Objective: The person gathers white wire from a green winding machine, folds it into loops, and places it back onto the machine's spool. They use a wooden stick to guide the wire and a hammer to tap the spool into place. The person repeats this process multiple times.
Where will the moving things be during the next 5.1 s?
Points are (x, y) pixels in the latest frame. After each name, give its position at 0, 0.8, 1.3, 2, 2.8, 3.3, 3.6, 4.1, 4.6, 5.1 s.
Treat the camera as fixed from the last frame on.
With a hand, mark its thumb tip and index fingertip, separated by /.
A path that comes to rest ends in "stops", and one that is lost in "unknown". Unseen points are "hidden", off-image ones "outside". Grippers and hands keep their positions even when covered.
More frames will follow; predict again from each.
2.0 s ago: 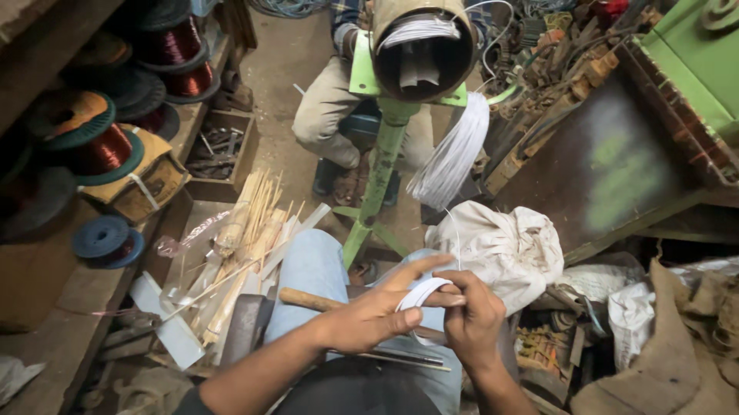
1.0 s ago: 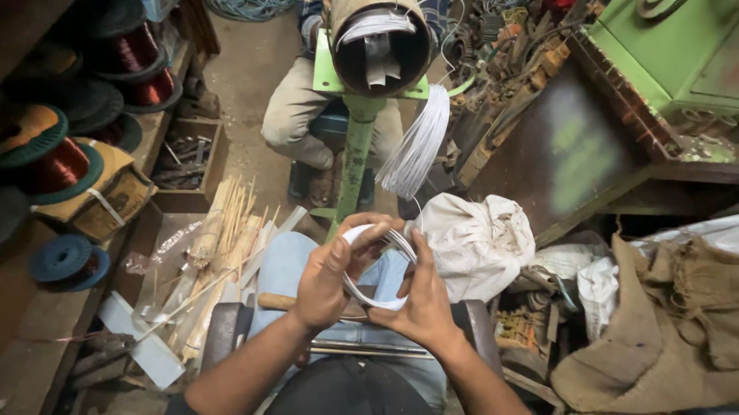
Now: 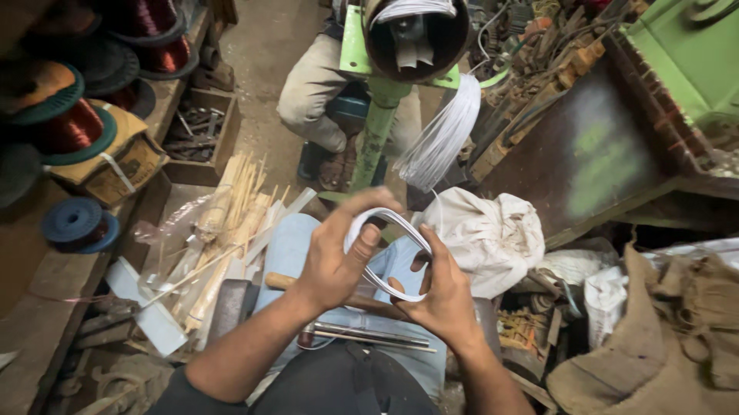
small white wire coil: (388, 254) (373, 262) (405, 236) (400, 248) (385, 241) (371, 263) (375, 246) (393, 237) (396, 230) (405, 213)
left hand: (375, 236)/(382, 206) (309, 215)/(357, 237) (360, 209)/(401, 207) (355, 233)/(416, 204) (347, 195)/(370, 186) (300, 220)/(350, 245) (302, 192)/(353, 205) (349, 209)/(402, 195) (365, 200)/(408, 198) (389, 164)/(425, 182)
right hand: (393, 286)/(426, 226) (392, 278)/(411, 245) (405, 283)/(439, 224) (396, 297)/(431, 231) (393, 274)/(418, 250) (398, 278)/(415, 274) (398, 272)/(415, 259) (387, 278)/(427, 240) (389, 272)/(402, 267) (422, 224)/(425, 201)

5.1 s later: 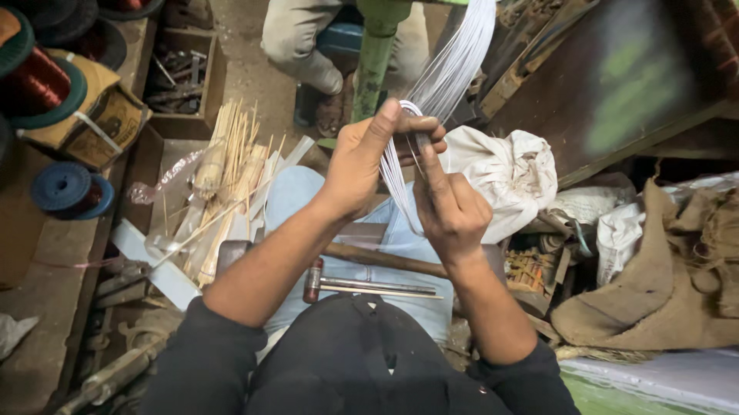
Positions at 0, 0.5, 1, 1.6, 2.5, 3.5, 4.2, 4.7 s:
small white wire coil: (406, 164) (432, 128) (433, 72) (418, 47) (425, 61) (428, 60) (435, 71) (439, 62)
left hand: (386, 108)/(429, 126) (422, 56)/(475, 58) (428, 10)/(465, 16) outside/(422, 11) (404, 16)/outside (412, 20)/outside (423, 20)/(420, 1) (425, 2)/outside
right hand: (426, 174)/(429, 149) (456, 135)/(457, 98) (458, 83)/(461, 30) (456, 46)/outside (444, 8)/outside outside outside outside

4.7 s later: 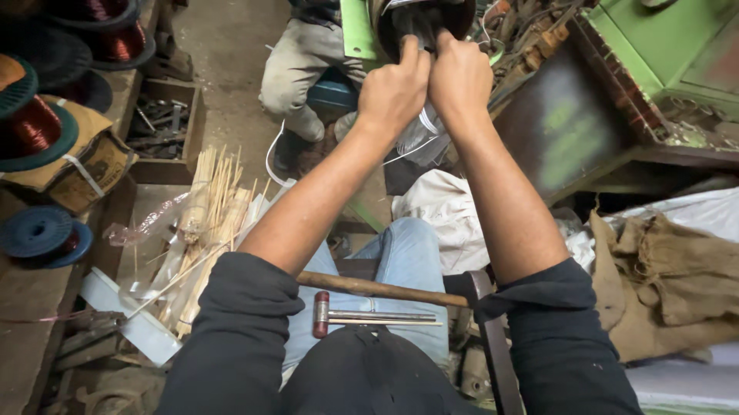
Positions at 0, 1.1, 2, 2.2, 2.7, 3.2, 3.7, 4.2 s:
small white wire coil: (427, 115) (413, 100) (425, 104) (419, 85) (423, 94) (410, 81) (405, 69) hidden
left hand: (416, 69)/(415, 61) (406, 85)/(403, 73) (406, 77)/(400, 70) (402, 60)/(398, 57) (399, 81)/(401, 65) (390, 79)/(395, 62) (389, 68)/(394, 58) (395, 72)/(398, 55)
right hand: (437, 52)/(442, 47) (434, 73)/(435, 36) (445, 70)/(443, 38) (435, 54)/(440, 41) (451, 95)/(442, 72) (444, 87)/(435, 67) (431, 73)/(425, 54) (414, 74)/(424, 36)

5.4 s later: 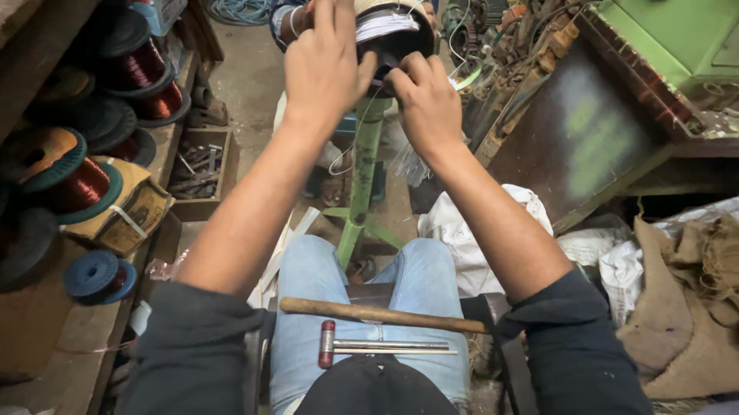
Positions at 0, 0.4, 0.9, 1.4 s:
cylindrical metal motor housing: (390, 39) (390, 39) (380, 50) (385, 48)
left hand: (366, 56)/(347, 8) (349, 33)/outside outside outside
right hand: (397, 89)/(393, 81) (390, 72)/(390, 71) (424, 249)/(424, 236) (396, 272)/(394, 263)

